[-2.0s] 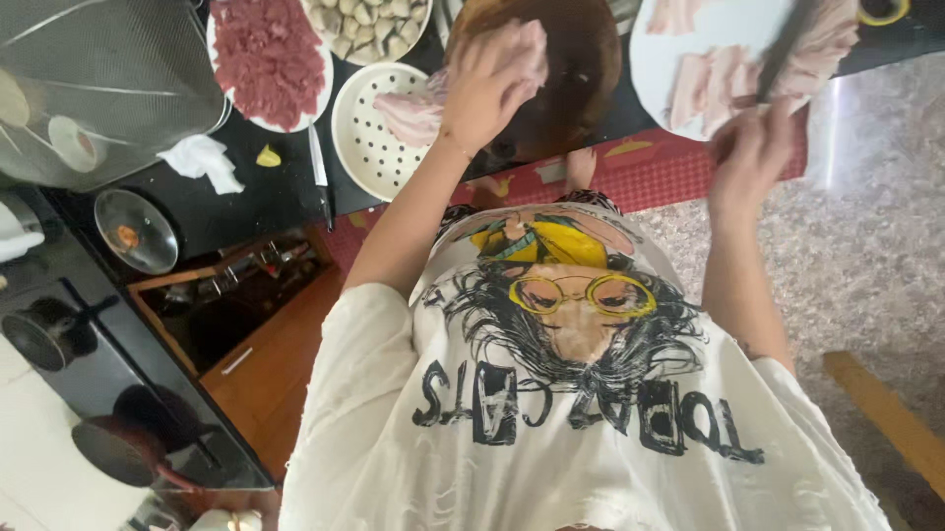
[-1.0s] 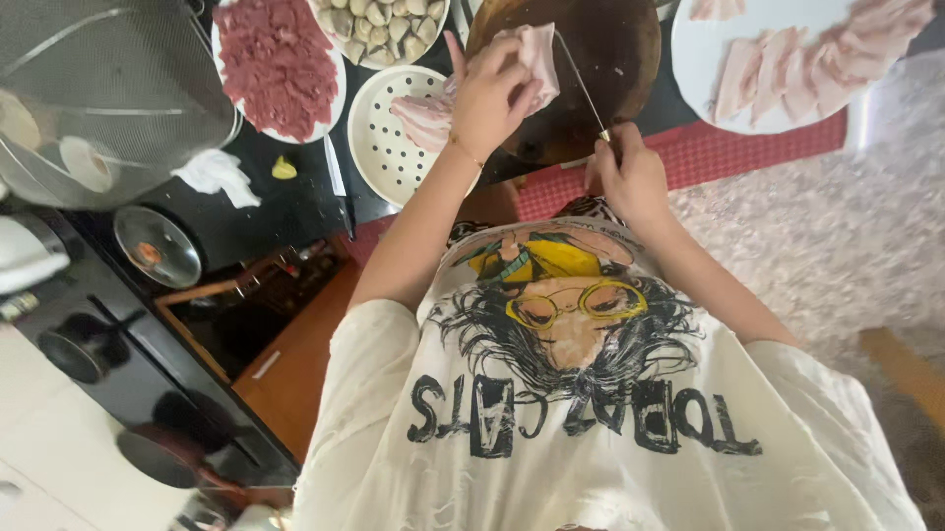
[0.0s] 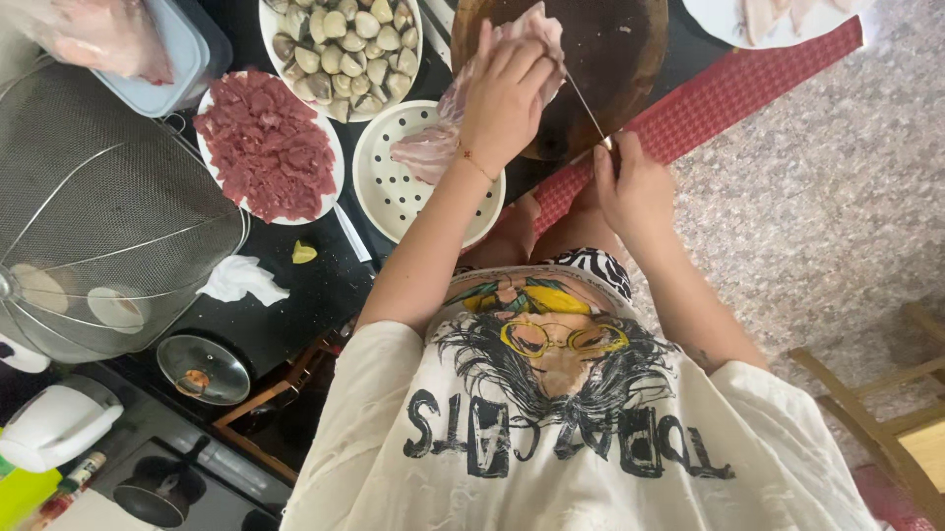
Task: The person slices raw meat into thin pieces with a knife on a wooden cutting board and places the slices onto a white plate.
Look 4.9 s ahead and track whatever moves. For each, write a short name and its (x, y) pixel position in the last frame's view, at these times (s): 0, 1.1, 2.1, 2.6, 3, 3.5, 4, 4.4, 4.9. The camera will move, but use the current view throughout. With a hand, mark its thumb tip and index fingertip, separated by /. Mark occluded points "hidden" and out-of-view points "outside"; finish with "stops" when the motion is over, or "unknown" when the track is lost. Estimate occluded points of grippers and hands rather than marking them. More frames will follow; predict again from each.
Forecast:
cleaver with wooden handle: (579, 94) (557, 61) (554, 73) (542, 56) (545, 65) (536, 36) (545, 48) (559, 59) (549, 56)
left hand: (540, 84)/(553, 69) (540, 81)/(540, 57) (535, 82)/(534, 59) (536, 87)/(532, 58) (534, 80)/(535, 55) (529, 72)/(531, 53) (534, 71)/(532, 58) (529, 78)/(525, 66) (532, 76)/(532, 53)
right hand: (601, 149)/(615, 152) (563, 116)/(578, 125) (569, 134)/(583, 146) (549, 107)/(566, 119) (549, 117)/(566, 129) (541, 91)/(558, 101) (554, 109)/(572, 117) (572, 107)/(588, 120) (554, 109)/(572, 122)

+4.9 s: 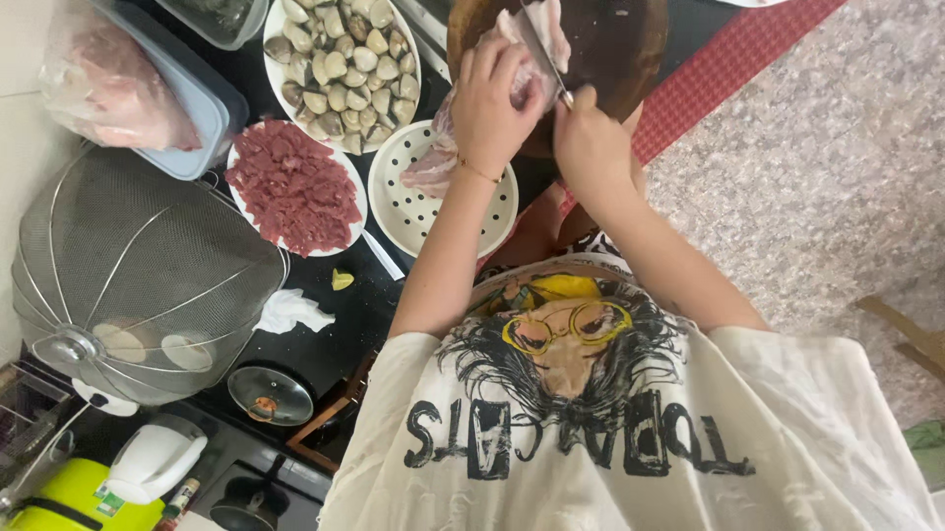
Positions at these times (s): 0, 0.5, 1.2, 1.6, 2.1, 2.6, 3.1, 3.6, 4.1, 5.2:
cleaver with wooden handle: (545, 56) (539, 47) (597, 75) (700, 58) (847, 34) (882, 43) (605, 74) (551, 112) (549, 97) (548, 90)
slab of raw pork: (472, 108) (474, 110) (480, 108) (502, 110) (502, 110) (502, 110) (481, 111) (470, 116) stops
thin pork slice: (555, 32) (555, 32) (555, 32) (578, 24) outside outside hidden hidden hidden hidden
left hand: (530, 83)/(526, 61) (524, 88)/(516, 76) (518, 84)/(509, 60) (565, 25)/(552, 21) outside (697, 7)/outside (537, 68)/(538, 57) (533, 105)/(523, 89) (530, 102)/(531, 80) (530, 97)/(527, 74)
right hand: (558, 108)/(578, 117) (554, 94)/(579, 101) (620, 124)/(651, 107) (700, 124)/(717, 143) (822, 117)/(827, 146) (851, 122)/(853, 148) (631, 146)/(634, 153) (573, 160)/(593, 165) (573, 152)/(590, 162) (563, 146)/(580, 149)

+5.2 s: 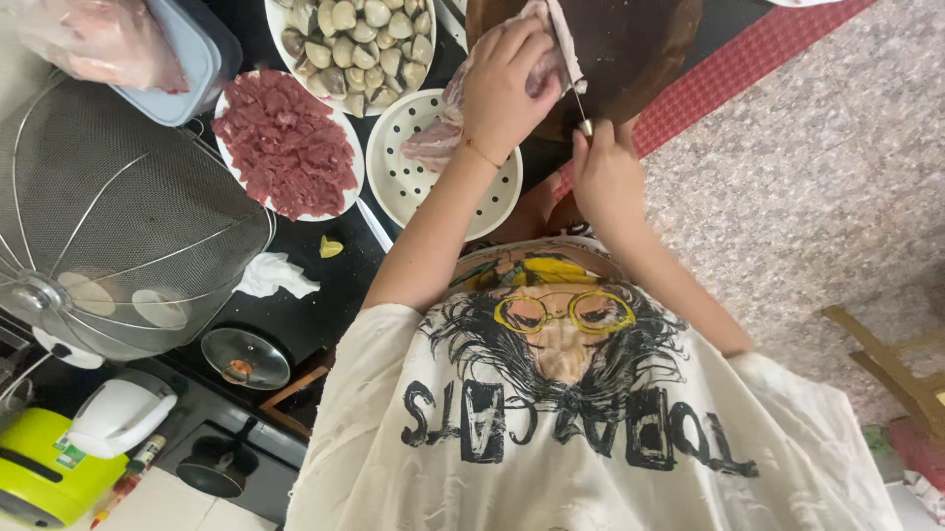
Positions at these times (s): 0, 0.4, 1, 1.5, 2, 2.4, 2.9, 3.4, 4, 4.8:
cleaver with wooden handle: (567, 68) (567, 68) (556, 46) (566, 67) (573, 80) (577, 93) (629, 83) (552, 27) (559, 49) (566, 56)
slab of raw pork: (480, 89) (482, 93) (482, 91) (491, 92) (493, 88) stops
left hand: (549, 74)/(550, 49) (546, 72)/(547, 50) (545, 67)/(546, 50) (543, 68)/(533, 56) (538, 67)/(531, 58) (531, 65)/(525, 55) (558, 53)/(530, 45) (549, 58)/(539, 22) (546, 53)/(533, 36) (536, 53)/(530, 43)
right hand: (576, 130)/(592, 135) (575, 129)/(593, 138) (565, 102)/(585, 112) (576, 129)/(595, 142) (583, 144)/(607, 151) (588, 149)/(615, 156) (631, 154)/(649, 158) (570, 92)/(592, 102) (579, 115)/(603, 120) (591, 114)/(618, 117)

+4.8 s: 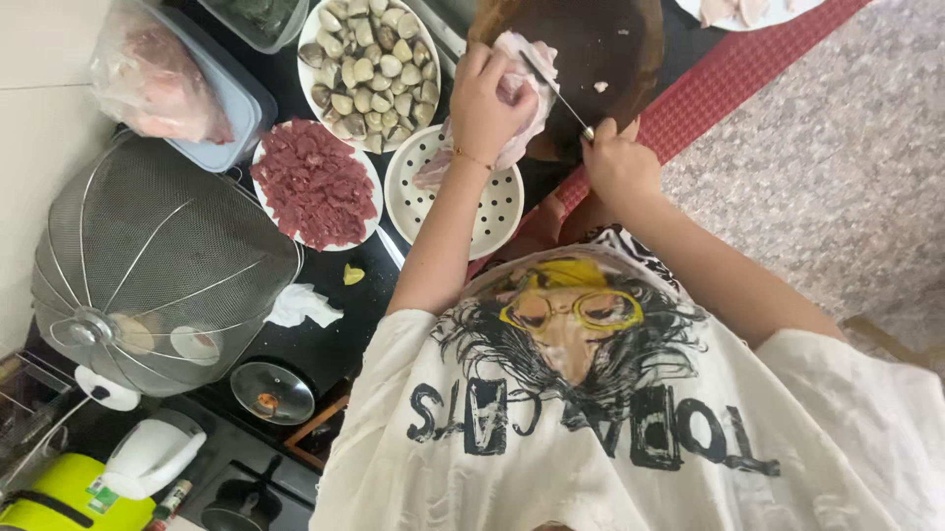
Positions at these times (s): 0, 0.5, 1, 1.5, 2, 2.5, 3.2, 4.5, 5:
cleaver with wooden handle: (551, 86) (530, 55) (540, 65) (547, 73) outside outside outside outside (625, 69)
slab of raw pork: (487, 112) (485, 112) (493, 114) (497, 119) (487, 136) stops
thin pork slice: hidden hidden (539, 43) (539, 43) (615, 8) outside hidden hidden hidden
pointed knife with black handle: (391, 249) (391, 249) (391, 249) (391, 249) (391, 249) (391, 249) (391, 249) (369, 247) (409, 194)
left hand: (522, 82)/(516, 74) (522, 82)/(506, 78) (519, 83)/(503, 77) (519, 75)/(500, 86) (519, 26)/(516, 28) outside unknown
right hand: (578, 134)/(604, 134) (582, 117)/(587, 108) (587, 117)/(598, 97) (597, 115)/(617, 102) (884, 38)/(889, 41) outside outside outside (705, 155)/(702, 171)

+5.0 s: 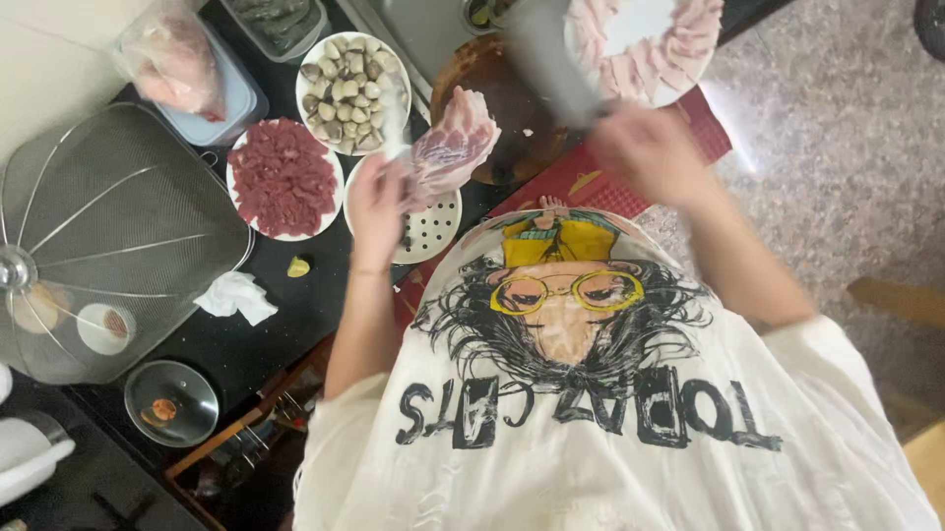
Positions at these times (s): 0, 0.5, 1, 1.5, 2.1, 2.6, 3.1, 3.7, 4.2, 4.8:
cleaver with wooden handle: (554, 71) (530, 89) (474, 60) (496, 15) (532, 40) (511, 53) (601, 1) outside outside outside
pointed knife with black handle: (394, 121) (446, 151) (452, 100) (420, 118) (450, 71) (547, 57) (519, 36) (498, 51) (501, 47) (496, 72)
left hand: (392, 164)/(402, 159) (442, 112)/(453, 131) (446, 118)/(461, 116) (437, 121)/(459, 151) (445, 104)/(466, 133) (497, 98)/(499, 125) (482, 75)/(492, 97) (492, 81)/(506, 103) (498, 76)/(519, 100) (478, 79)/(495, 106)
right hand: (604, 136)/(604, 150) (568, 116)/(588, 124) (523, 79)/(529, 81) (528, 46)/(548, 47) (566, 65)/(599, 65) (561, 69)/(579, 73) (618, 47)/(628, 53) (605, 39)/(625, 44) (571, 30)/(595, 33) (548, 17)/(581, 19)

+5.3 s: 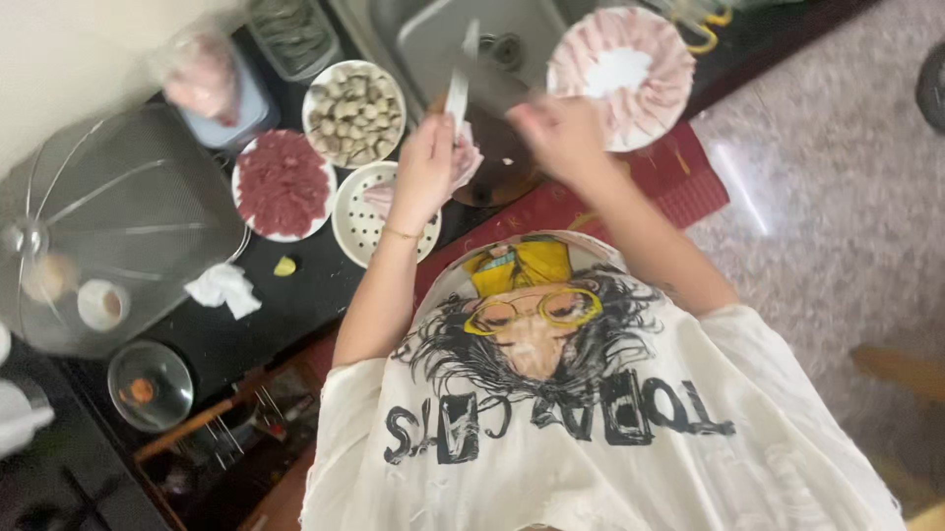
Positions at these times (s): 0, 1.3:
cleaver with wooden handle: (490, 84) (579, 20)
pointed knife with black handle: (459, 86) (509, 63)
left hand: (446, 122)/(460, 148) (492, 112)/(501, 139)
right hand: (525, 108)/(532, 109) (594, 50)/(604, 47)

